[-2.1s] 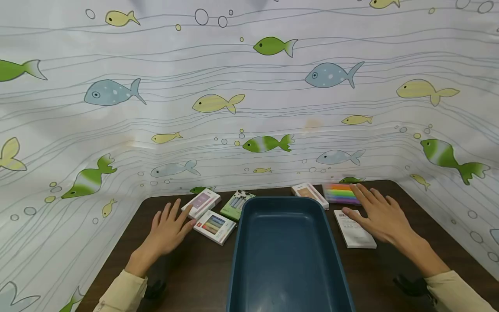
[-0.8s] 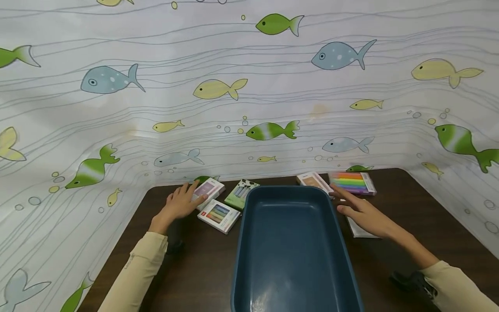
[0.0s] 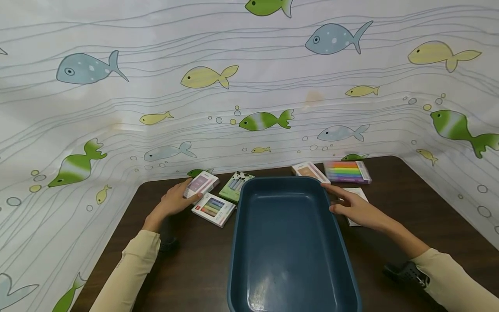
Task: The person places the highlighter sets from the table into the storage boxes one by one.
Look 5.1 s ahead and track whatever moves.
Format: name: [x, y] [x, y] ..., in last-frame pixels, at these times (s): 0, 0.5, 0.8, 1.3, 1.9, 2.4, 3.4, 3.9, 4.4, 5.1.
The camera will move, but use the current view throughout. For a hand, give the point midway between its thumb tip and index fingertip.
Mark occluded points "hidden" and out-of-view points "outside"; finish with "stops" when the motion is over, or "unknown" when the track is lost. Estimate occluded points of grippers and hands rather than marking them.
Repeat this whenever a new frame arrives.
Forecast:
white and purple highlighter box: [200, 185] [201, 185] [201, 184] [200, 182] [212, 174] [240, 185] [290, 249] [294, 276] stops
left hand: [190, 187] [193, 189] [193, 188] [191, 186] [204, 179] [231, 193] [279, 260] [287, 267] [279, 256] [271, 237]

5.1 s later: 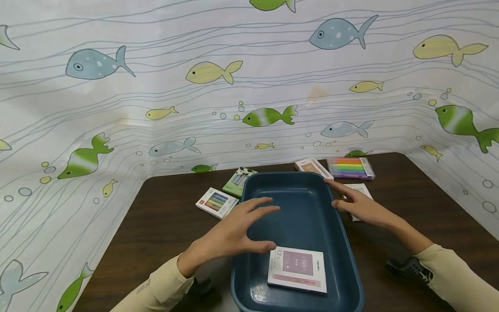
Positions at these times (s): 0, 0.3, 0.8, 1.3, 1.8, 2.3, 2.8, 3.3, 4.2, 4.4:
left hand: [274, 229] [266, 222] [259, 210] [250, 197] [242, 193] [226, 193] [220, 197] [216, 199] stops

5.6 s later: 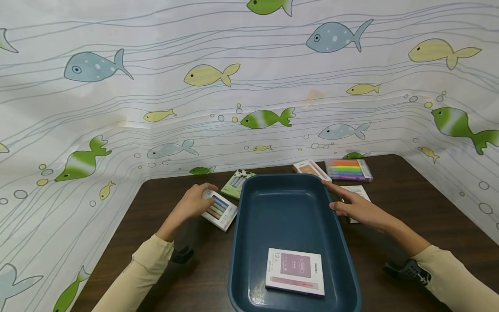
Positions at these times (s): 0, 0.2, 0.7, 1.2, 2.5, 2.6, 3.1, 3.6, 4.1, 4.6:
white box of multicolored highlighters: [218, 210] [217, 211] [218, 211] [219, 207] [215, 202] [215, 202] [218, 202] [224, 205] [235, 218] [245, 227]
left hand: [210, 196] [210, 197] [212, 198] [210, 194] [205, 188] [205, 187] [207, 187] [213, 191] [224, 200] [234, 211]

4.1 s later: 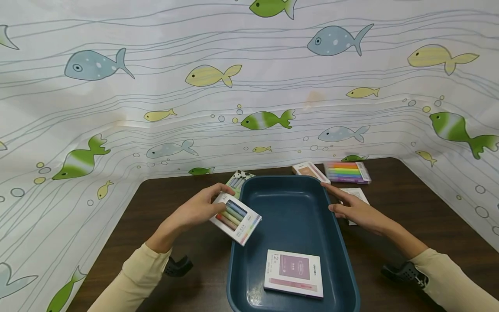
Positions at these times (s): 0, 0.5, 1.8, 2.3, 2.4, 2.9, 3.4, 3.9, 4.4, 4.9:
white box of multicolored highlighters: [235, 218] [244, 228] [274, 263] stops
left hand: [224, 201] [234, 211] [260, 224] [257, 218] [255, 216] [238, 189] [237, 174] [238, 174] [240, 184] [237, 186]

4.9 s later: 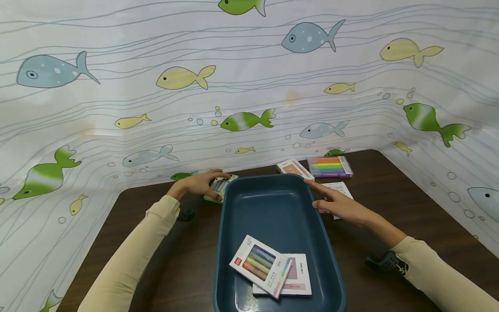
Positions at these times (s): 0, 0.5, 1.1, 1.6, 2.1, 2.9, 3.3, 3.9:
green cow-print highlighter box: [219, 188] [217, 187] [218, 190] [219, 189] [214, 188] [211, 186] [209, 183] [208, 180]
left hand: [221, 189] [219, 186] [213, 183] [213, 181] [209, 179] [205, 175] [204, 171] [203, 168]

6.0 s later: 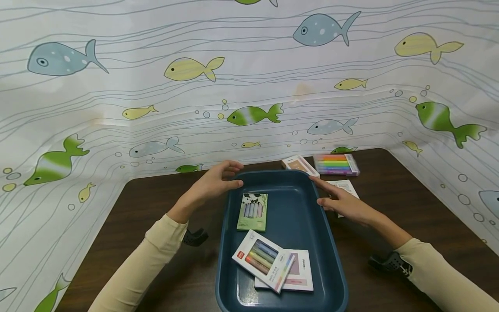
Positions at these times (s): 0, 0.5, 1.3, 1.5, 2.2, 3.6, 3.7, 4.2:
right hand: [312, 189] [312, 189] [311, 188] [311, 188] [312, 189] [343, 156] stops

